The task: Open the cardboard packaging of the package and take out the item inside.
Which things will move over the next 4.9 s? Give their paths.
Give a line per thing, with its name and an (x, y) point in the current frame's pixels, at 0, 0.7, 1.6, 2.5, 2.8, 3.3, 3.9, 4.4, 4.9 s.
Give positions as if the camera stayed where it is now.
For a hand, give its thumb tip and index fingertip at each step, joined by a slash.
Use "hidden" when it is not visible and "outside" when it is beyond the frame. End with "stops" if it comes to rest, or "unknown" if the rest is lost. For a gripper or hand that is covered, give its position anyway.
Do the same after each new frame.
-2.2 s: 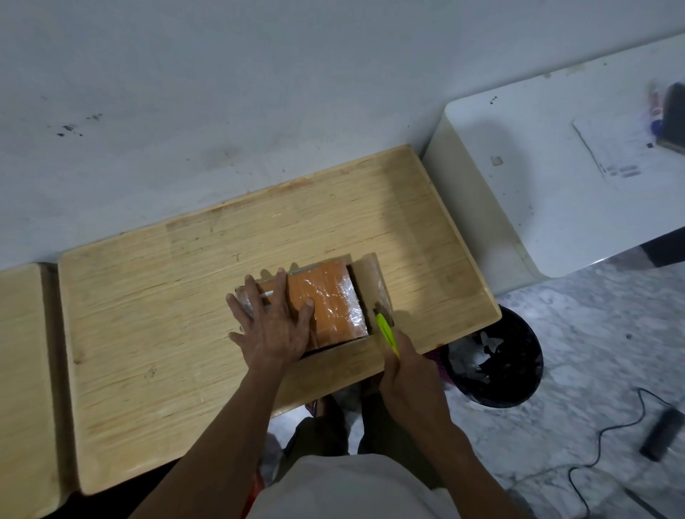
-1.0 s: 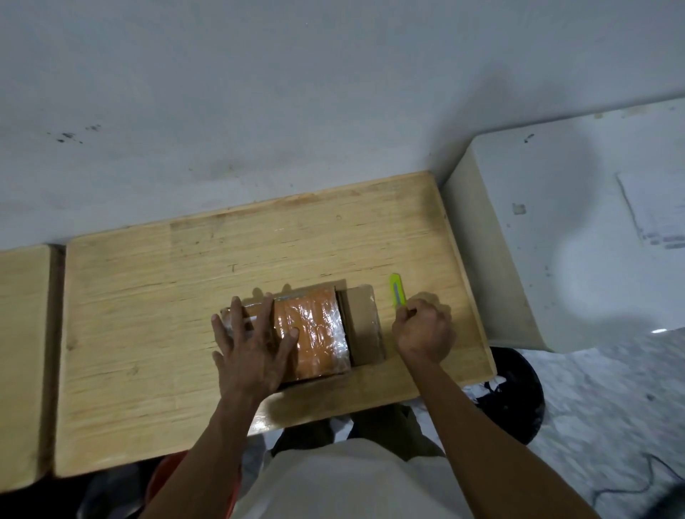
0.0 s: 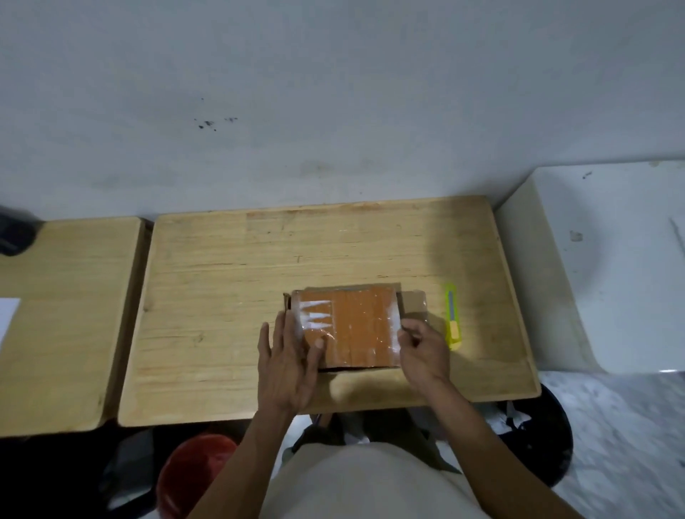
orange-taped cardboard box: (348, 329) (344, 301) (343, 297) (344, 310) (346, 309) (347, 316) (349, 314) (346, 307) (345, 304)
left hand: (319, 337)/(292, 310) (309, 246)/(289, 234) (342, 340)/(317, 298) (331, 367)/(287, 319) (323, 373)/(282, 330) (324, 381)/(297, 344) (329, 383)/(305, 350) (330, 356)/(297, 334) (331, 354)/(294, 336)
right hand: (401, 332)/(400, 322) (410, 232)/(391, 242) (362, 335)/(377, 306) (366, 364)/(398, 324) (373, 366)/(404, 327) (383, 377)/(402, 333) (387, 369)/(398, 340) (379, 342)/(398, 320) (379, 342)/(401, 321)

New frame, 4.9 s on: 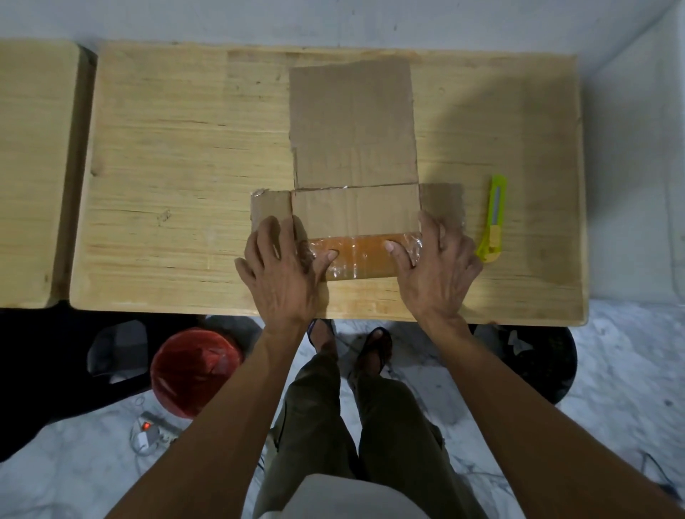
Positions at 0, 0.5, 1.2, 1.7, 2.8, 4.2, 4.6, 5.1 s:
orange-taped cardboard box: (355, 187) (355, 185) (355, 181) (355, 178) (348, 169) (350, 159) (351, 161) (351, 208)
left hand: (331, 250)/(286, 224) (335, 248)/(255, 223) (344, 235)/(291, 196) (319, 214)/(316, 195) (322, 198)/(321, 188) (270, 143)/(288, 138) (244, 127)/(297, 141) (271, 147)/(300, 166)
right hand: (395, 240)/(427, 219) (392, 237)/(450, 215) (381, 237)/(426, 196) (389, 213)/(399, 188) (385, 204)/(386, 187) (428, 144)/(440, 132) (441, 141)/(428, 136) (431, 158)/(413, 155)

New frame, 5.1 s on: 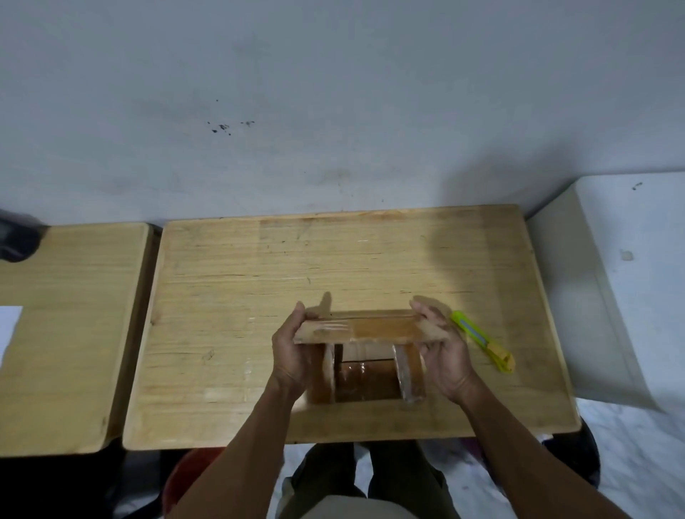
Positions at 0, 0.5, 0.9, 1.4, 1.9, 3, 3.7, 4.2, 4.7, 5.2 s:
orange-taped cardboard box: (366, 351) (371, 370) (376, 386) (374, 388) (371, 384) (366, 347) (367, 366) (378, 384) (386, 367) (498, 448)
left hand: (301, 306)/(324, 319) (323, 341)/(328, 325) (337, 340)/(338, 345) (339, 348)/(341, 336) (353, 358)/(340, 329) (355, 340)/(338, 311) (355, 353)/(340, 323) (361, 351)/(339, 323) (369, 324)/(349, 285) (501, 439)/(494, 375)
right hand: (423, 313)/(408, 305) (410, 344)/(400, 321) (406, 350)/(400, 332) (397, 351)/(402, 327) (385, 354)/(402, 325) (375, 340)/(392, 308) (377, 355)/(401, 330) (397, 357)/(429, 323) (413, 361)/(455, 329) (552, 463)/(609, 459)

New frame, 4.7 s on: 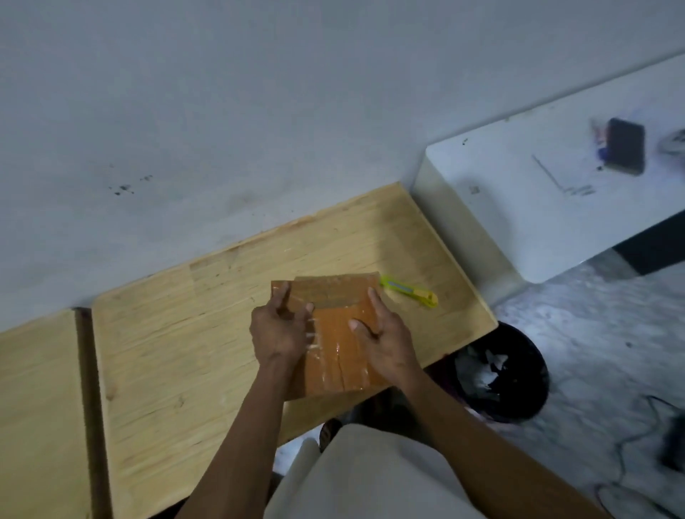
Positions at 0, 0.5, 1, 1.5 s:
orange-taped cardboard box: (334, 334) (434, 355) (562, 403) (581, 397)
left hand: (308, 305)/(282, 282) (432, 346)/(415, 305) (557, 401)/(545, 353) (579, 379)/(559, 350)
right hand: (351, 318)/(375, 283) (469, 345)/(505, 327) (605, 404)/(634, 399) (607, 397)/(620, 392)

